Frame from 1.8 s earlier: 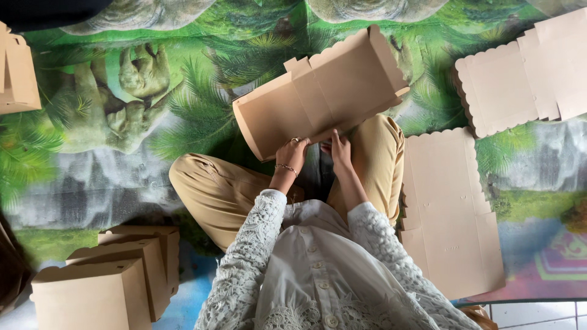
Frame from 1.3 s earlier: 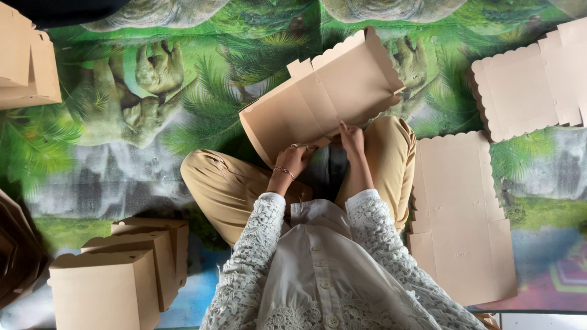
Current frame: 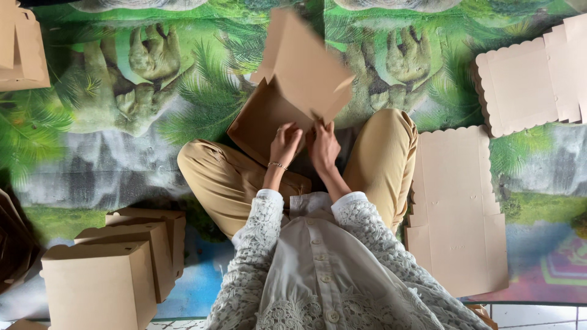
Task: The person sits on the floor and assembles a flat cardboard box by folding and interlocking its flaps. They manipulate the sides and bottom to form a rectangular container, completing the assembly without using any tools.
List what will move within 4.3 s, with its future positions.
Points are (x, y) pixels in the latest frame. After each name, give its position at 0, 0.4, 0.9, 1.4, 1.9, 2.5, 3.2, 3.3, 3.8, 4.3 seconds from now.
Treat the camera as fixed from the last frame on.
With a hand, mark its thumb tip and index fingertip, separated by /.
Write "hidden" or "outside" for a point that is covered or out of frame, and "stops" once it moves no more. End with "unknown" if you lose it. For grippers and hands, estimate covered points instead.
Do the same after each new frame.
brown cardboard box with scalloped lid: (292, 92) (281, 104) (283, 100) (287, 97) (280, 95) (277, 106) (272, 115) (273, 116) (277, 113) (273, 116)
left hand: (303, 129)/(293, 123) (325, 133)/(315, 124) (319, 121)/(315, 120) (317, 120)/(315, 117) (311, 116)/(309, 116) (321, 100)/(316, 97) (290, 130)/(291, 117) (292, 126)/(285, 115) (297, 120)/(292, 117) (295, 126)/(291, 123)
right hand: (309, 134)/(314, 122) (310, 134)/(317, 122) (313, 136)/(315, 125) (322, 131)/(325, 124) (320, 131)/(318, 119) (328, 107)/(352, 78) (307, 119)/(313, 97) (305, 117)/(313, 98) (310, 117)/(313, 99) (311, 118)/(309, 101)

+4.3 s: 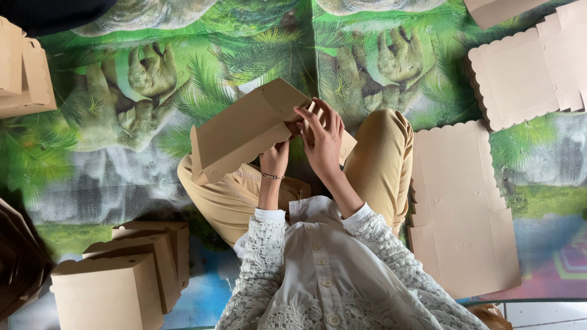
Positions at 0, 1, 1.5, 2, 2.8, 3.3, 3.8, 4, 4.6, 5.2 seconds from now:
brown cardboard box with scalloped lid: (264, 125) (262, 123) (271, 92) (281, 127) (283, 117) (273, 119) (273, 122) (274, 121) (272, 119) (270, 119)
left hand: (287, 133)/(284, 130) (283, 122)/(277, 117) (309, 102)/(305, 103) (313, 135)/(309, 132) (316, 138)/(312, 136) (309, 124)/(307, 127) (311, 116)/(305, 117) (316, 117)/(306, 118) (317, 125)/(304, 121) (306, 121)/(302, 120)
right hand: (301, 124)/(297, 108) (307, 126)/(311, 117) (317, 111)/(320, 123) (316, 135)/(323, 146) (316, 133)/(320, 139) (314, 128)/(313, 130) (323, 122)/(321, 127) (318, 121)/(316, 126) (312, 122)/(312, 127) (316, 124)/(318, 127)

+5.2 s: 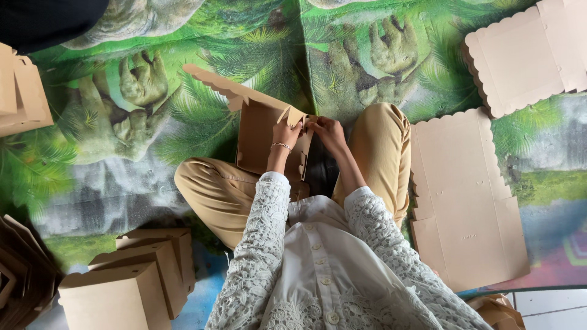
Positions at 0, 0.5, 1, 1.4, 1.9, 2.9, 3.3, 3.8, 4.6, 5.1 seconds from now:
brown cardboard box with scalloped lid: (262, 121) (265, 119) (266, 118) (265, 119) (266, 112) (270, 114) (284, 105) (296, 137) (307, 120) (307, 114)
left hand: (299, 121)/(295, 120) (300, 123)/(298, 120) (305, 124)/(305, 117) (312, 134)/(302, 115) (304, 126)/(301, 126) (308, 131)/(303, 131) (255, 108)/(221, 97) (257, 126)/(252, 109) (261, 139)/(259, 127) (259, 134)/(256, 123)
right hand: (309, 124)/(311, 127) (309, 126)/(310, 129) (309, 126)/(309, 129) (317, 122)/(311, 127) (324, 121)/(314, 122) (307, 135)/(313, 122) (317, 110)/(321, 102) (267, 126)/(276, 119) (239, 107)/(261, 112) (263, 103)/(265, 112)

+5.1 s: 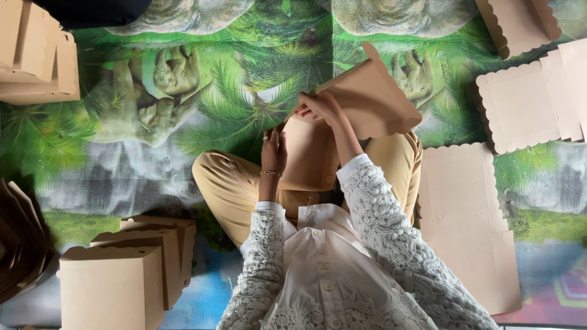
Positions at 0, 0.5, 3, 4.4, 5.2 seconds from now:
brown cardboard box with scalloped lid: (335, 119) (331, 119) (322, 134) (345, 128) (343, 131)
left hand: (285, 132)/(283, 122) (275, 127)/(278, 119) (278, 139)/(275, 143) (308, 134)/(297, 127) (310, 134)/(297, 130)
right hand: (299, 101)/(297, 111) (301, 96)/(297, 104) (276, 135)/(295, 129) (318, 130)/(315, 131) (319, 133)/(322, 134)

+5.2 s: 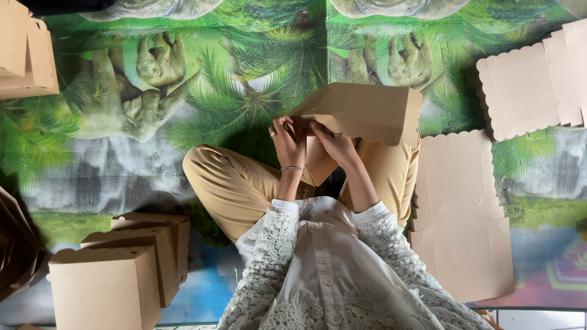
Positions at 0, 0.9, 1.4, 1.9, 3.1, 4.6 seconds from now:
brown cardboard box with scalloped lid: (339, 124) (308, 126) (312, 126) (308, 126) (311, 125) (305, 127)
left hand: (304, 127)/(291, 123) (300, 127)/(293, 116) (300, 130)/(295, 118) (294, 127)/(288, 117) (300, 131)/(293, 117) (294, 138)/(301, 147)
right hand: (314, 126)/(317, 126) (310, 127)/(302, 127) (307, 131)/(301, 129) (302, 137)/(298, 122) (303, 136)/(309, 114) (312, 142)/(317, 116)

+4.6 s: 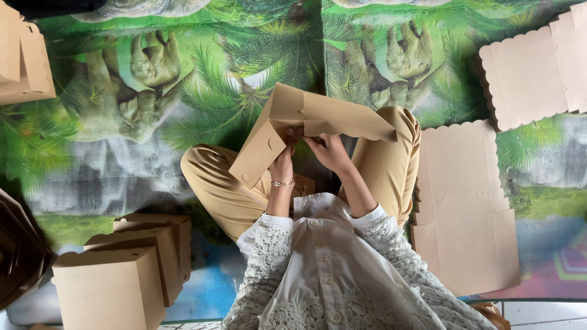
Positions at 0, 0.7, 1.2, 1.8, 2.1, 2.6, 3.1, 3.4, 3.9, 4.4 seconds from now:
brown cardboard box with scalloped lid: (301, 124) (300, 124) (303, 126) (302, 125) (302, 123) (339, 102) (318, 108) (306, 116) stops
left hand: (290, 136)/(297, 145) (297, 148)/(294, 149) (288, 142)/(288, 132) (292, 146)/(292, 144) (293, 142)/(295, 149) (315, 175)/(314, 166) (267, 138)/(254, 122) (267, 138)/(263, 139) (271, 136)/(272, 141) (273, 134)/(271, 139)
right hand: (309, 138)/(313, 112) (302, 135)/(299, 124) (307, 142)/(307, 118) (305, 136)/(301, 132) (303, 134)/(301, 122) (322, 109)/(327, 90) (283, 130)/(291, 139) (274, 144)/(279, 146) (272, 135)/(274, 134) (273, 134)/(271, 133)

